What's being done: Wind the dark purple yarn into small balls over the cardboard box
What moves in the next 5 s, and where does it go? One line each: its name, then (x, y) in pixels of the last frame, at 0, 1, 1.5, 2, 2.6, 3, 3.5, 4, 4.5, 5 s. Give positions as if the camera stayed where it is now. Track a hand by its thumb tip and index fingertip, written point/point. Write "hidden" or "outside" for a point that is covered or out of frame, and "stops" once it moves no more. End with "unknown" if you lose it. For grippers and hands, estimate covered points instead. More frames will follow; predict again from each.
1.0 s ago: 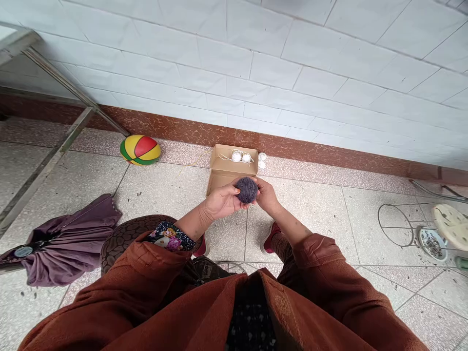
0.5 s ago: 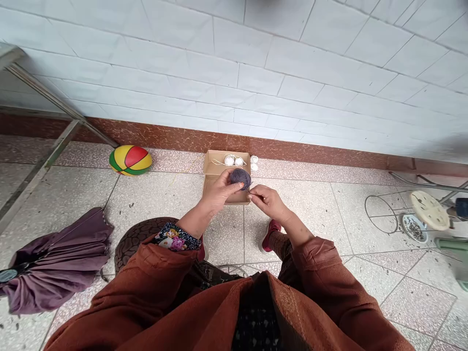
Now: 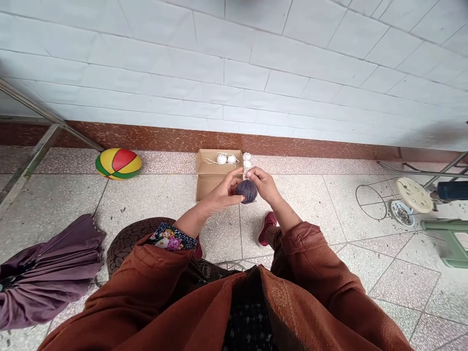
large dark purple yarn ball: (246, 191) (224, 174) (234, 186) (229, 181) (224, 176) (240, 191) (222, 175) (240, 191) (229, 177) (240, 187)
left hand: (245, 198)/(247, 172) (229, 179)/(227, 169) (232, 193)/(238, 168) unknown
right hand: (245, 172)/(246, 180) (227, 188)/(231, 194) (232, 170)/(236, 176) (238, 179)/(240, 183) (230, 191)/(234, 196) (239, 173)/(243, 180) (231, 194)/(234, 198) (242, 175)/(243, 180) (235, 186)/(235, 190) (239, 174)/(241, 181)

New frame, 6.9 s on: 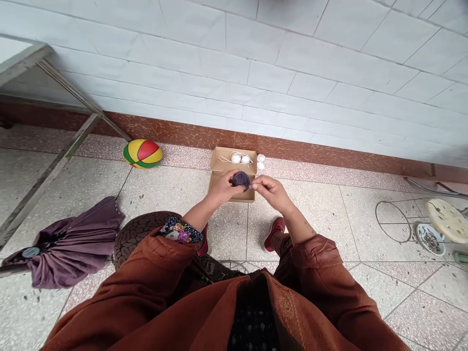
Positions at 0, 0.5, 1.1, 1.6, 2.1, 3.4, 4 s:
large dark purple yarn ball: (241, 181) (242, 179) (244, 184) (246, 193) (235, 177) (235, 181) (240, 181)
left hand: (245, 188)/(244, 173) (243, 183)/(243, 172) (244, 189)/(248, 173) (244, 198)/(251, 178) (237, 182)/(237, 170) (242, 185)/(237, 174) (241, 183)/(240, 175)
right hand: (250, 186)/(250, 190) (243, 192)/(245, 197) (245, 188)/(243, 190) (249, 177)/(251, 183) (241, 191)/(242, 195) (243, 191)/(244, 195) (245, 190)/(245, 194)

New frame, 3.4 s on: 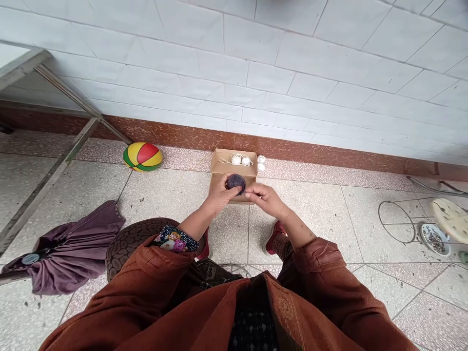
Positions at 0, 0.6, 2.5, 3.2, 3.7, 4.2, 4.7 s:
large dark purple yarn ball: (235, 184) (240, 184) (240, 184) (243, 184) (253, 198) (241, 184) (255, 197)
left hand: (242, 188)/(238, 176) (241, 187)/(240, 178) (246, 190)/(241, 177) (249, 190)/(245, 177) (253, 209)/(256, 183) (246, 191)/(242, 177) (256, 207)/(258, 180)
right hand: (243, 194)/(244, 199) (245, 193)/(245, 197) (244, 200)/(245, 205) (246, 197)/(244, 201) (256, 181)/(256, 187) (247, 199)/(248, 204) (255, 181)/(257, 187)

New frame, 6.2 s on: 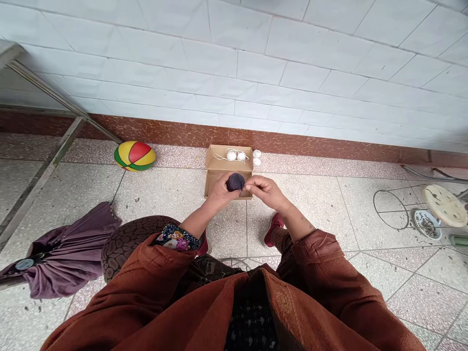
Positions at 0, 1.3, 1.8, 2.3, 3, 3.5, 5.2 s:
large dark purple yarn ball: (235, 182) (232, 178) (242, 191) (222, 181) (225, 185) (226, 182) (230, 187)
left hand: (241, 191)/(238, 174) (238, 184)/(234, 172) (242, 201)/(246, 173) (229, 187)/(224, 173) (221, 192)/(234, 172) (232, 187)/(227, 173) (236, 199)/(236, 177)
right hand: (243, 188)/(243, 193) (237, 193)/(237, 197) (240, 175)/(243, 181) (227, 197)/(232, 201) (235, 184)/(234, 187) (230, 196)/(231, 198) (236, 186)/(238, 190)

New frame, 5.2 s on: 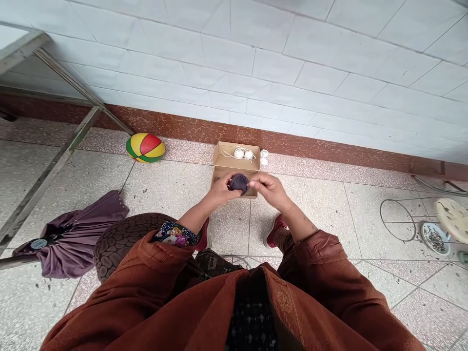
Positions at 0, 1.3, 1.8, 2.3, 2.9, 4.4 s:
large dark purple yarn ball: (239, 184) (236, 179) (242, 187) (246, 189) (250, 192) (239, 185)
left hand: (244, 196)/(245, 175) (241, 187)/(239, 171) (243, 193)/(249, 181) unknown
right hand: (246, 183)/(247, 188) (239, 199)/(241, 203) (247, 183)/(247, 190) (239, 201)/(240, 204) (252, 181)/(251, 188) (245, 190)/(245, 194)

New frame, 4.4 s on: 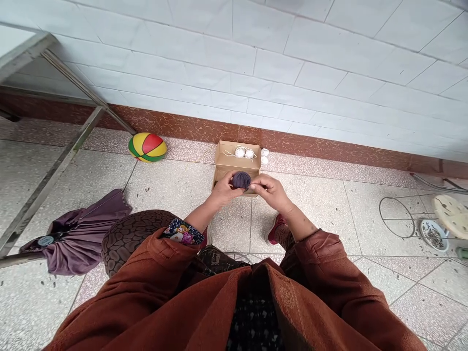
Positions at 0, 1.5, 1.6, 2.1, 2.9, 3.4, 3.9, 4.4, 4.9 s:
large dark purple yarn ball: (241, 181) (244, 179) (248, 185) (245, 178) (251, 185) (253, 179) (253, 159) (265, 158) (261, 161)
left hand: (246, 191)/(242, 174) (250, 187)/(248, 172) (252, 194)/(253, 177) (248, 183)/(247, 171) (249, 190)/(255, 169) (253, 179)/(256, 175) (258, 167)/(257, 155) (265, 160)/(265, 150) (263, 168)/(264, 156)
right hand: (248, 186)/(248, 190) (252, 186)/(251, 189) (257, 178)/(255, 182) (245, 189)/(247, 194) (252, 175)/(253, 182) (252, 186)/(248, 182) (260, 168)/(258, 173) (261, 162)/(260, 165) (269, 152)/(268, 158)

